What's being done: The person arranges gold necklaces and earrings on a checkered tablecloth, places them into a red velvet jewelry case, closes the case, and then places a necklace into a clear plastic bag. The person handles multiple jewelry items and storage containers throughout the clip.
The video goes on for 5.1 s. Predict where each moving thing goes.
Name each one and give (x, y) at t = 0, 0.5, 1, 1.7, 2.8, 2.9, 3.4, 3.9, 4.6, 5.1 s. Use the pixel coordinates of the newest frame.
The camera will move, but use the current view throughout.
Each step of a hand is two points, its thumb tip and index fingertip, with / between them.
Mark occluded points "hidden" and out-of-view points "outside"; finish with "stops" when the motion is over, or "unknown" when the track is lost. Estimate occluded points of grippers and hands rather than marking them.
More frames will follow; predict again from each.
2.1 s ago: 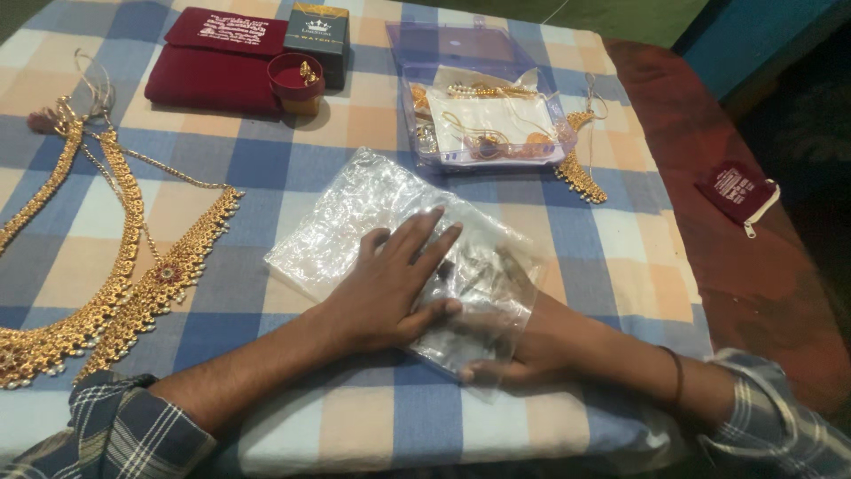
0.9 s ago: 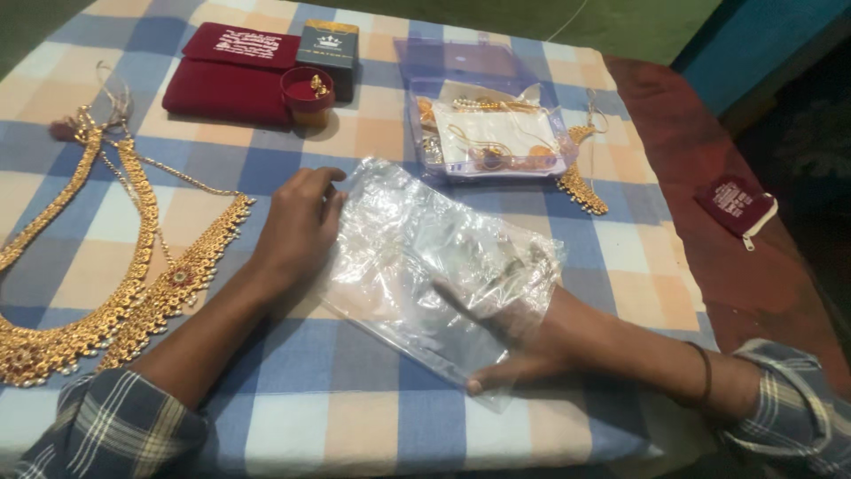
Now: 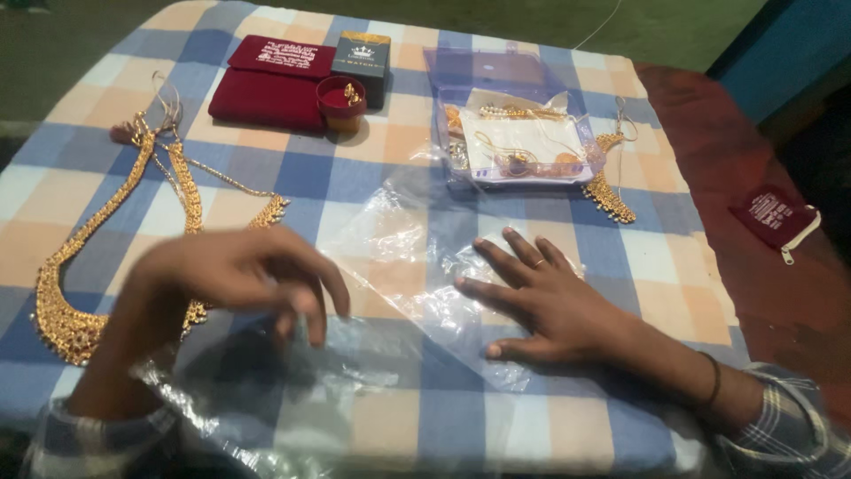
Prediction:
clear plastic bag: (372, 333) (444, 297) (445, 282) (417, 276) (426, 280) (428, 281) (428, 274) (431, 271) (433, 277) (432, 278)
short curved gold necklace: (600, 184) (600, 184) (600, 184) (600, 184) (636, 181) (637, 182) (648, 171) (650, 170) (662, 192) (701, 305)
left hand: (314, 309)/(337, 320) (402, 324)/(388, 257) (421, 253)/(425, 196) (530, 343)/(525, 260) (502, 310)/(502, 288) (513, 316)/(504, 288) (512, 307)/(506, 289) (506, 282)/(499, 277) (515, 335)/(542, 309) (547, 399)/(539, 322)
right hand: (490, 352)/(462, 282) (540, 367)/(520, 302) (523, 372)/(517, 331) (548, 257)/(545, 226) (651, 219)/(653, 193) (650, 218)/(655, 193) (635, 195)/(662, 162) (640, 195)/(662, 154) (681, 202)/(660, 165) (710, 343)/(683, 286)

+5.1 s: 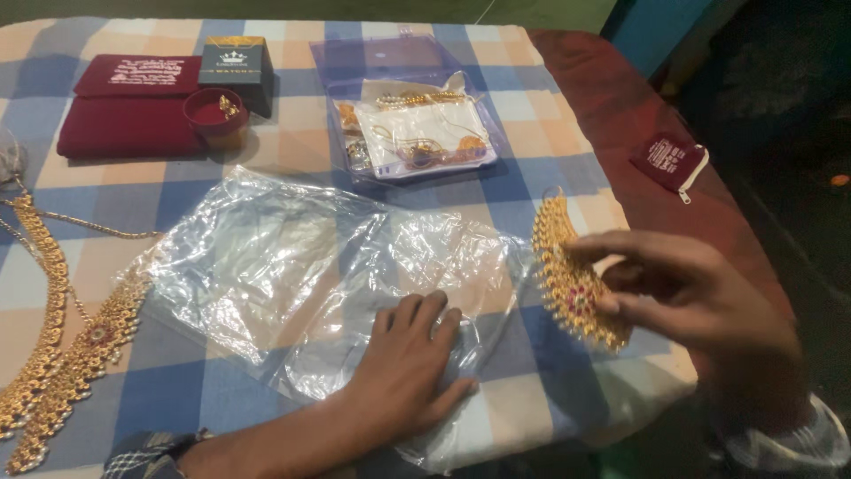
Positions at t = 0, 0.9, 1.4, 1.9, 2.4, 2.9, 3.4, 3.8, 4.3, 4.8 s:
clear plastic bag: (339, 293) (341, 296) (325, 307) (303, 311) (296, 311) (315, 302) (328, 295) (318, 309) (350, 319) (350, 319)
short curved gold necklace: (569, 282) (498, 367) (446, 357) (369, 279) (326, 278) (231, 216) (203, 209) (242, 234) stops
left hand: (472, 392)/(454, 317) (442, 343)/(424, 334) (443, 345)/(433, 317) (449, 347)/(442, 319) (457, 359)/(456, 314) (470, 351)/(470, 315) (498, 343)/(489, 305) (403, 286)/(385, 244) (15, 215)/outside (20, 200)/outside
right hand: (602, 310)/(576, 257) (549, 404)/(505, 332) (467, 364)/(443, 327) (442, 349)/(420, 312) (413, 334)/(364, 294) (299, 287)/(283, 219) (337, 286)/(321, 237) (428, 308)/(397, 260) (479, 307)/(445, 250) (486, 314)/(452, 257)

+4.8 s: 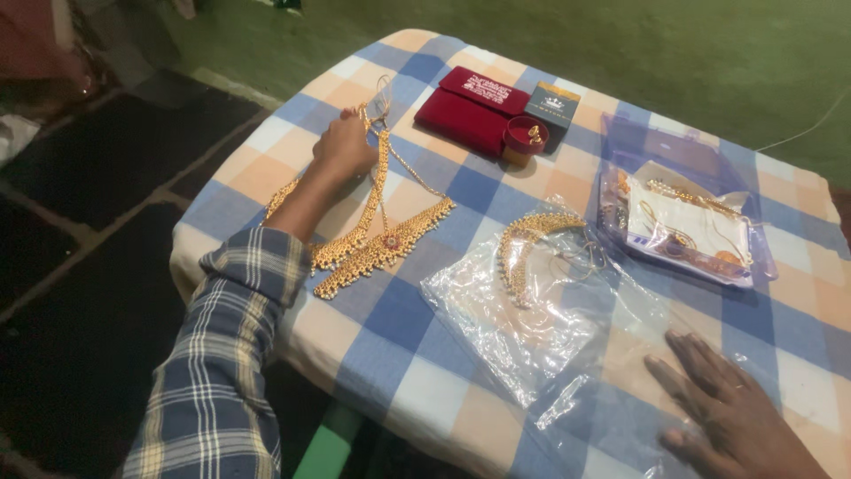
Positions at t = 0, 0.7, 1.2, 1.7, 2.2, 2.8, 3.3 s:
left hand: (369, 149)/(355, 132) (379, 131)/(388, 121) (375, 130)/(392, 117) (429, 109)/(440, 112) (380, 219)/(389, 214) (417, 243)/(393, 215) (409, 240)/(386, 227)

